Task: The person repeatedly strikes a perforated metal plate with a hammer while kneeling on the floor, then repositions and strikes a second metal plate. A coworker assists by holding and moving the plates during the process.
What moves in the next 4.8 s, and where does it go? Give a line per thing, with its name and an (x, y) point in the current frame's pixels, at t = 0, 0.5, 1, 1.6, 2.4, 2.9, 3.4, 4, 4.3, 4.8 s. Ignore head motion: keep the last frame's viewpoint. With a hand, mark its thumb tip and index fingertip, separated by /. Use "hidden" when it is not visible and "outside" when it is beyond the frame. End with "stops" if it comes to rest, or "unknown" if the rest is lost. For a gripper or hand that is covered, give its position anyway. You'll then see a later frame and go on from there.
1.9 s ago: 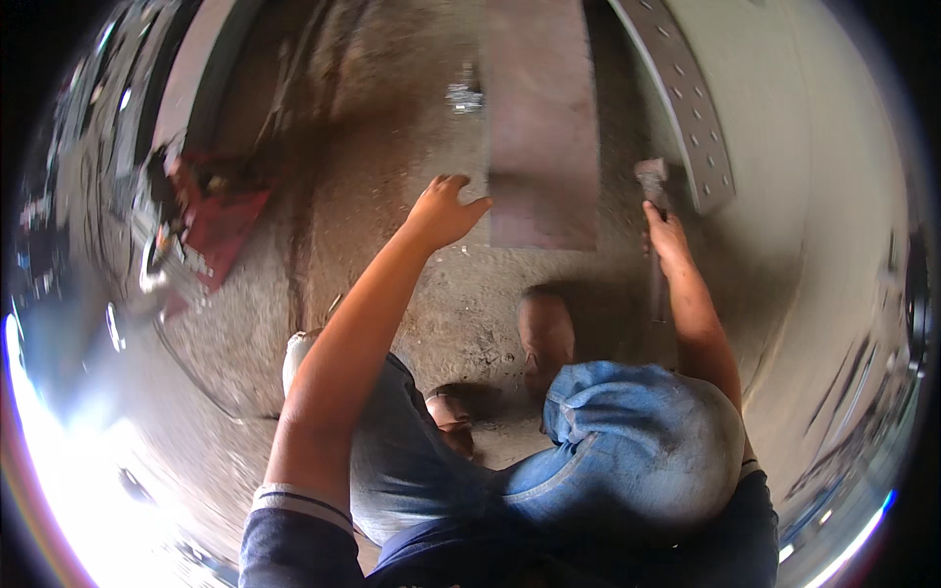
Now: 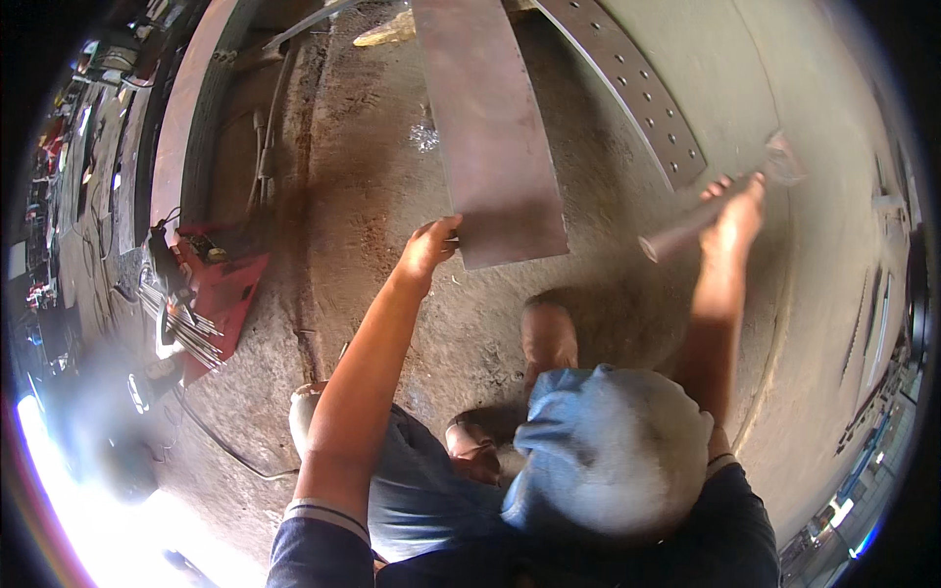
metal hammer with pipe handle: (723, 203) (725, 212) (628, 207) (608, 221) (616, 215) (629, 190) (671, 187) (660, 180) (596, 214) (679, 193)
long plain steel plate: (482, 96) (488, 99) (487, 93) (481, 82) (474, 86) (474, 83) (472, 87) (466, 82) (463, 77) (462, 62)
left hand: (449, 217)/(457, 221) (434, 211)/(445, 215) (425, 207)/(432, 210) (430, 211)/(443, 214) (424, 209)/(436, 215) (422, 208)/(434, 212) (420, 210)/(431, 213) (415, 214)/(426, 216) (418, 209)/(428, 212) (419, 220)/(424, 221)
right hand: (742, 175)/(719, 174) (729, 171)/(707, 174) (565, 181)/(561, 200) (575, 185)/(570, 205) (578, 199)/(580, 214) (591, 179)/(593, 191) (647, 166)/(635, 180) (628, 164)/(619, 179) (552, 199)/(553, 211) (649, 182)/(656, 192)

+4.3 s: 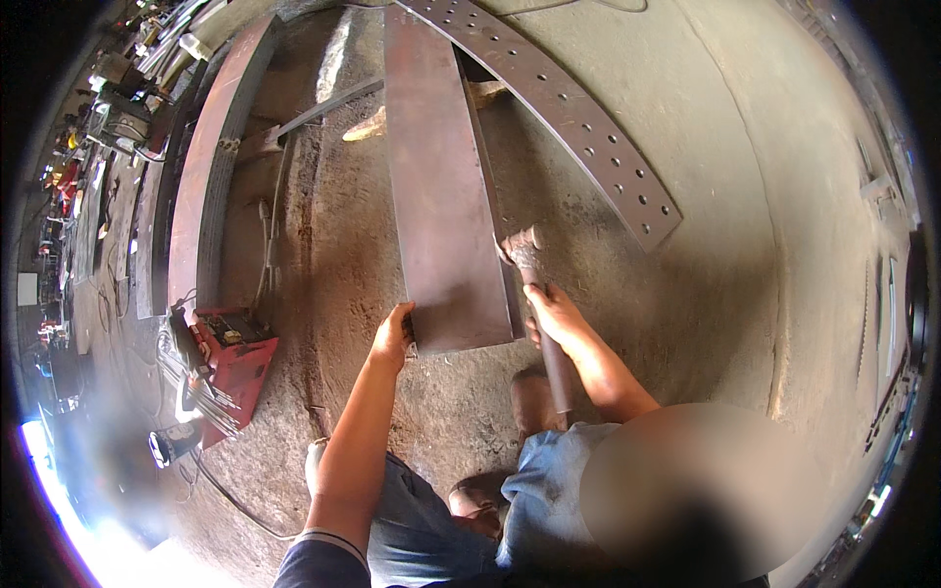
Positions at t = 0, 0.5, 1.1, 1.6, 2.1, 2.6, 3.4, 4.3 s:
metal hammer with pipe handle: (543, 312) (637, 266) (600, 340) (633, 346) (636, 351) (629, 339) (629, 339) (654, 343)
left hand: (409, 303)/(420, 303) (411, 313)/(417, 312) (420, 308)/(421, 310) (429, 310)/(426, 313) stops
right hand: (525, 286)/(529, 295) (622, 250)/(631, 258) (598, 330)/(606, 335) (633, 342)/(652, 335) (631, 345)/(650, 339) (572, 270)/(587, 253) (571, 268)/(582, 261) (648, 331)/(665, 329)

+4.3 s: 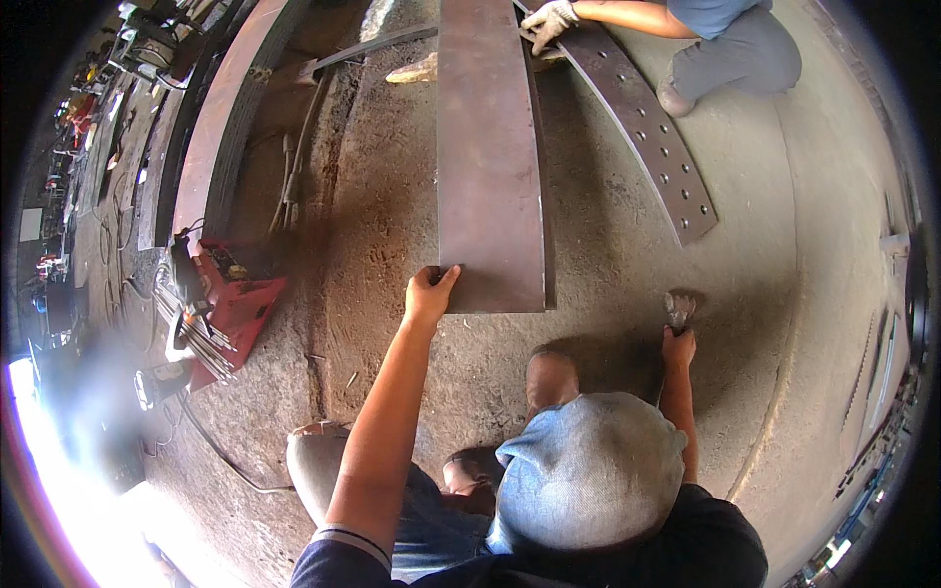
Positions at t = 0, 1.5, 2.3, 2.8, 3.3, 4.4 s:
metal hammer with pipe handle: (676, 338) (607, 276) (596, 274) (611, 276) (621, 273) (625, 274)
long plain steel plate: (488, 135) (486, 141) (486, 154) (484, 152) (482, 150) (470, 145)
left hand: (457, 267)/(446, 275) (450, 266)/(441, 273) (446, 268)/(440, 276) (446, 266)/(440, 273) (443, 265)/(437, 271) (423, 266)/(429, 266)
right hand: (665, 326)/(681, 328) (595, 246)/(594, 252) (582, 249)/(587, 253) (599, 247)/(600, 254) (616, 245)/(613, 252) (595, 256)/(593, 262)

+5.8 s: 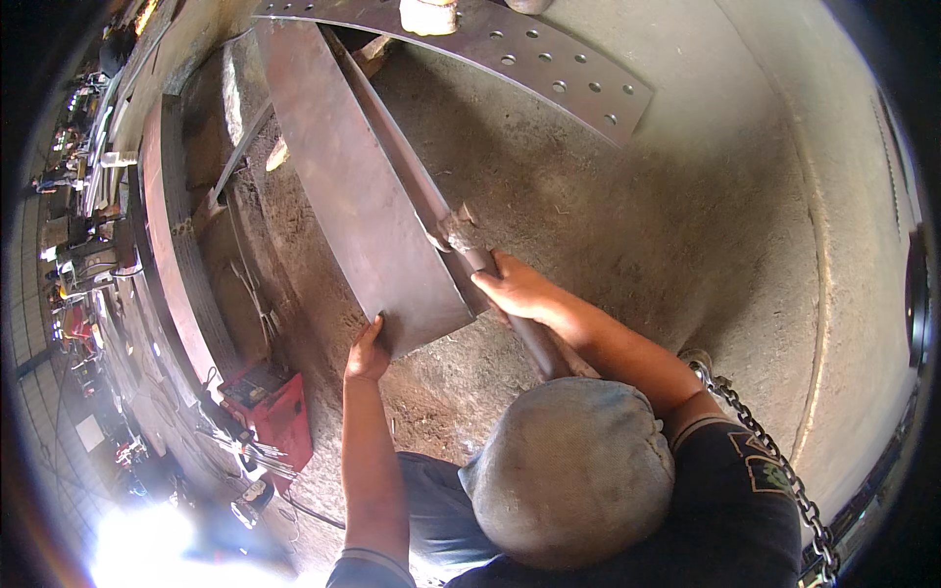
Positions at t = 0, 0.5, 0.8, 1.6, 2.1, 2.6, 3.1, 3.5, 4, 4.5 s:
metal hammer with pipe handle: (500, 291) (489, 285) (525, 267) (589, 230) (589, 214) stops
long plain steel plate: (353, 184) (349, 182) (353, 180) (353, 167) (344, 174) (370, 181) (372, 175) (332, 142) (355, 151) (378, 135)
left hand: (377, 319)/(387, 306) (376, 320)/(386, 310) (378, 320)/(390, 312) (375, 295)/(368, 312) (388, 290)/(378, 308) (401, 299)/(379, 327) (402, 314)/(384, 322) (341, 409)/(361, 404) (302, 398)/(312, 390) (315, 381)/(328, 374)
right hand: (474, 274)/(482, 273) (474, 265)/(487, 255) (501, 246)/(508, 244) (586, 246)/(597, 216) (419, 274)/(400, 224) (428, 278)/(406, 231) (447, 282)/(420, 226) (367, 300)/(382, 270) (386, 342)/(400, 323) (449, 353)/(445, 333)

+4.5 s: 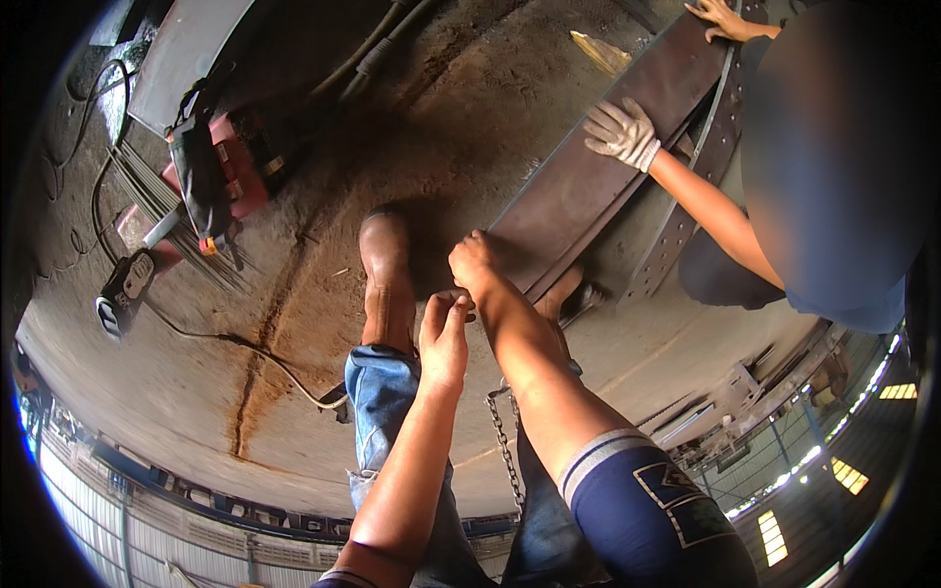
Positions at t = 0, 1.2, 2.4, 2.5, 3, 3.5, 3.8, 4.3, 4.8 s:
long plain steel plate: (610, 154) (617, 158) (672, 169) (684, 185) (770, 217) (819, 238) (864, 217) hidden hidden
left hand: (461, 302)/(467, 299) (435, 290)/(415, 285) (520, 368)/(521, 339) (562, 347)/(557, 321) (640, 307)/(617, 282) (697, 330)/(664, 302) (767, 352)/(725, 328) unknown
right hand: (459, 284)/(464, 264) (459, 298)/(468, 273) (448, 353)/(478, 339) (463, 387)/(501, 368) (582, 484)/(620, 470) (679, 546)/(701, 520) outside/(763, 564) unknown

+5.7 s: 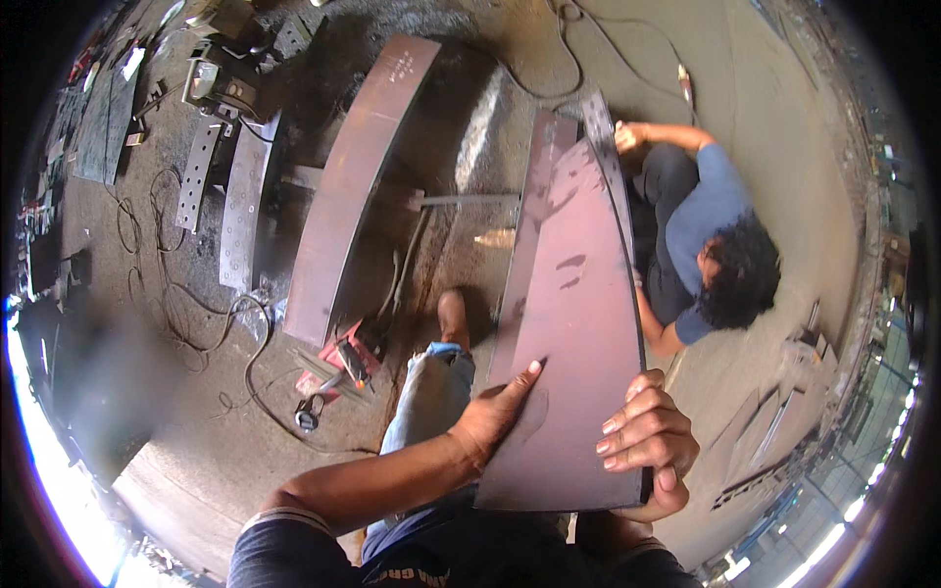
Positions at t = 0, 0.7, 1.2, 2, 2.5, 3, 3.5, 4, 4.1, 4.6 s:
long plain steel plate: (576, 301) (625, 383) (576, 392) (534, 344) (532, 370) (542, 360) (538, 304) (520, 290) stops
left hand: (534, 366)/(543, 396) (573, 441)/(545, 443) (551, 447)/(533, 446) (496, 428)/(481, 428) (490, 457)/(479, 462) (516, 448)/(507, 452) (514, 389)/(498, 388) (496, 362)/(479, 359) (494, 361)/(476, 357) (498, 365)/(481, 349)
right hand: (661, 483)/(606, 464) (665, 511)/(636, 510) (598, 505)/(587, 486) (523, 442)/(528, 443) (520, 471)/(526, 471) (541, 458)/(547, 457) (540, 396)/(547, 397) (526, 369)/(531, 373) (526, 368)/(529, 373) (521, 391)/(534, 385)

